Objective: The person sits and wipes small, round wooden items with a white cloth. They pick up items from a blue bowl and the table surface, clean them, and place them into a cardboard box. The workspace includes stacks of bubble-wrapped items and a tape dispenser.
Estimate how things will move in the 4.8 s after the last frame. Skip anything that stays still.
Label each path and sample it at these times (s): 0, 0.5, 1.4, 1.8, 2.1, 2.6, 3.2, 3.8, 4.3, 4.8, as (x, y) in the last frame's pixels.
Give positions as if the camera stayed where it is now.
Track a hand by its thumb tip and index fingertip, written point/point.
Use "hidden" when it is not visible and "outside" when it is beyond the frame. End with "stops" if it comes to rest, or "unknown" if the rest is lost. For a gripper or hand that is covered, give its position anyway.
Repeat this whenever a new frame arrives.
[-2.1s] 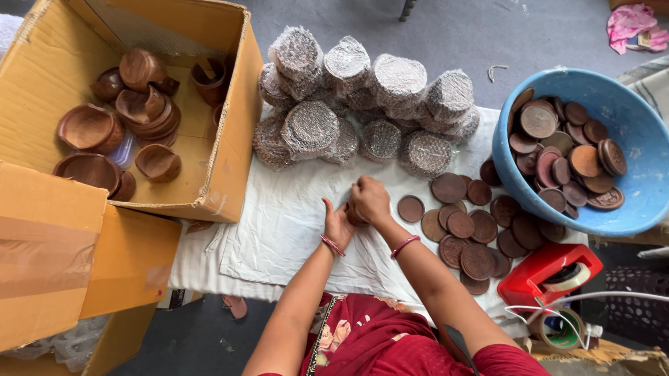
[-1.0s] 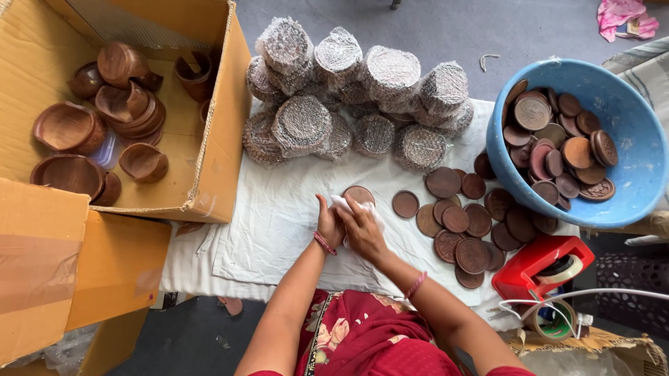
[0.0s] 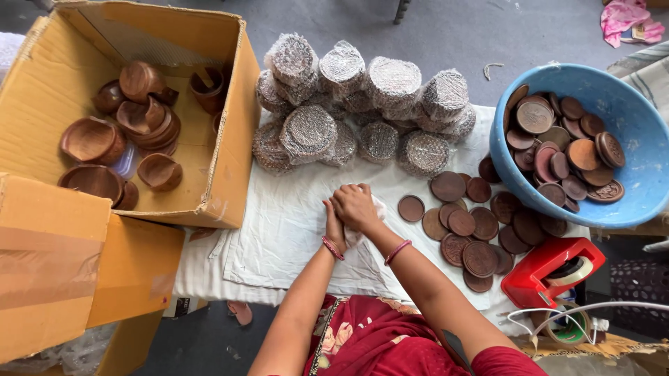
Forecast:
white wiping cloth: (364, 217) (368, 214) (374, 210) (375, 208) (353, 217) (379, 210) (361, 203) (364, 188) (367, 213) (370, 201)
right hand: (330, 200)/(336, 198) (377, 199)/(378, 198) (347, 207)/(352, 200) (337, 210)/(339, 205) (351, 187)/(355, 184) (339, 209)/(344, 196) (353, 212)/(362, 196) (359, 179)/(369, 172) (350, 223)/(348, 210) (368, 207)/(372, 193)

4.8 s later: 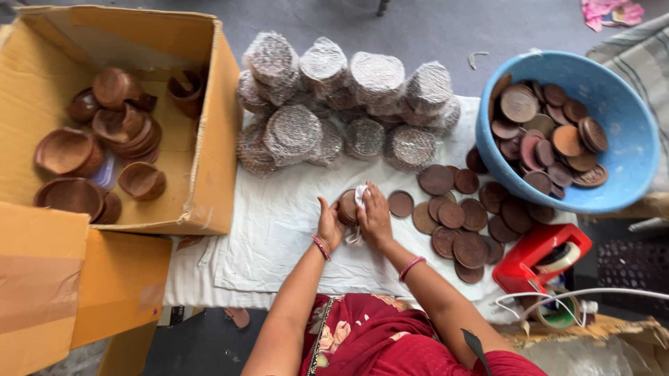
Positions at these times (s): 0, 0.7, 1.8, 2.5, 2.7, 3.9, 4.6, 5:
wooden coaster holder: (349, 206) (371, 211) (372, 184) (380, 176) (373, 170) (361, 155) (361, 196) (366, 194)
white wiping cloth: (361, 201) (382, 208) (374, 194) (355, 188) (384, 177) (380, 159) (377, 188) (385, 193)
left hand: (318, 196)/(351, 194) (367, 211)/(376, 201) (317, 185)/(372, 178) (409, 226)/(391, 173) (405, 225)/(386, 172) (352, 176)/(368, 167) (341, 163)/(381, 164) (355, 177)/(372, 169)
right hand: (359, 206)/(363, 192) (361, 179)/(356, 193) (358, 219)/(358, 202) (391, 169)/(363, 171) (395, 169)/(374, 164) (362, 178)/(369, 161) (358, 220)/(362, 193) (361, 218)/(368, 192)

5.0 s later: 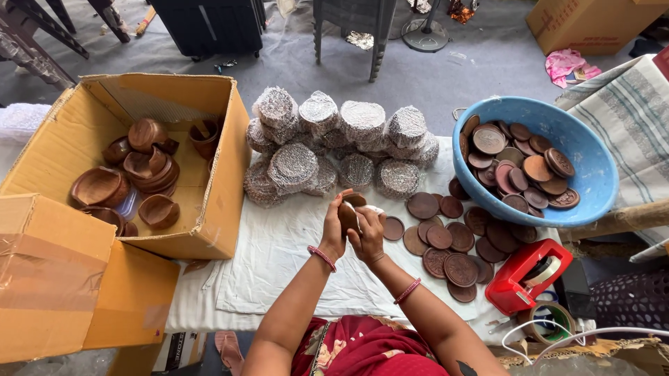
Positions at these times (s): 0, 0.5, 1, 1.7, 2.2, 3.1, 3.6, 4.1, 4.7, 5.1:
wooden coaster holder: (350, 212) (358, 209) (356, 208) (369, 222) (374, 234) (372, 230) stops
white wiping cloth: (368, 212) (380, 219) (356, 217) (408, 228) stops
small dark wooden coaster: hidden hidden hidden hidden hidden (531, 189) (526, 161) (458, 181) stops
reddish wooden coaster: (506, 178) (506, 178) (506, 178) (506, 178) (506, 178) (506, 178) (506, 178) (506, 178) (542, 181) (547, 165)
left hand: (339, 196)/(355, 191) (345, 203)/(359, 199) (342, 198)/(361, 203) (360, 203)/(377, 210) (365, 217)/(379, 222) (363, 212)/(378, 218) stops
right hand: (345, 231)/(351, 209) (347, 223)/(355, 214) (347, 233)/(354, 213) (407, 173)/(403, 171) (474, 166)/(476, 164) (517, 200)/(524, 186) (518, 185)/(532, 165) (476, 170)/(480, 162) (540, 172)/(545, 165) (501, 165)/(506, 158)

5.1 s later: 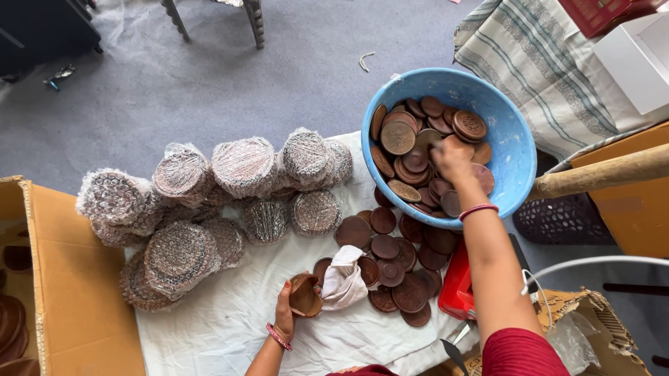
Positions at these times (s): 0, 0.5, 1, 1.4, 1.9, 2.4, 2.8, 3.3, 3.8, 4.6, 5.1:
plain brown wooden coaster: hidden hidden (424, 150) (420, 161) (397, 279) stops
right hand: (426, 157)/(429, 145) (444, 185)/(455, 173) (422, 162)/(422, 150) (417, 176)/(426, 155) (383, 186)/(383, 184) (427, 135)/(427, 128) (374, 154)/(369, 153) (376, 150)/(376, 163) (378, 176)/(386, 144) (384, 152)/(384, 150) (409, 156)/(407, 148)

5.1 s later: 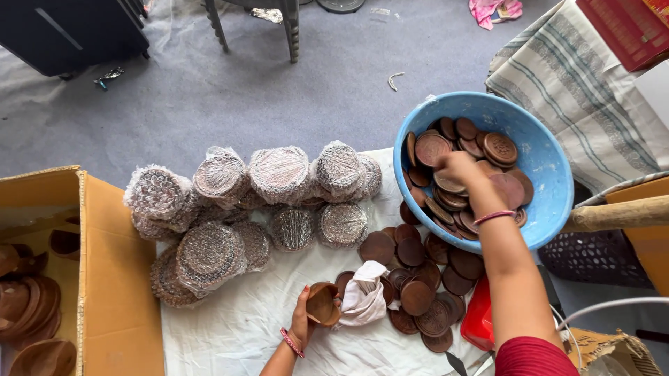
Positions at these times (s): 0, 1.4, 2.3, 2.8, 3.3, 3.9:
wooden coaster holder: (323, 303) (305, 309) (296, 315) (295, 321) (289, 320) (295, 322)
white wiping cloth: (364, 295) (325, 309) (302, 339) (284, 334) (279, 333) (286, 334)
left hand: (306, 284)/(335, 288) (287, 297)/(308, 290) (285, 307)/(291, 292) (278, 303)/(296, 303) (269, 308)/(288, 306) (279, 309)/(298, 305)
right hand: (439, 175)/(437, 167) (317, 306)/(311, 294) (300, 325)/(300, 328) (297, 340)/(281, 338) (289, 328)/(281, 322) (295, 336)/(289, 331)

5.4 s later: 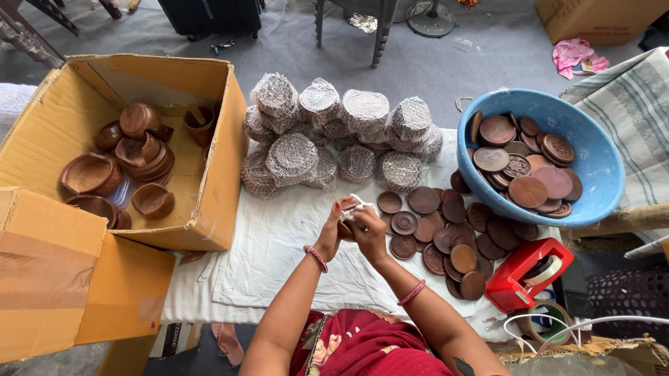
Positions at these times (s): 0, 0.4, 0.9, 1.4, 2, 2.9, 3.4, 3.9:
white wiping cloth: (354, 207) (368, 204) (370, 202) (364, 214) (360, 213) (361, 206) (362, 213) (362, 218)
left hand: (336, 203)/(352, 198) (354, 216)/(359, 206) (346, 207)/(359, 200) (366, 234)/(361, 205) (350, 212)/(357, 193) (345, 218)/(348, 199) (350, 217)/(350, 198) (344, 204)/(358, 192)

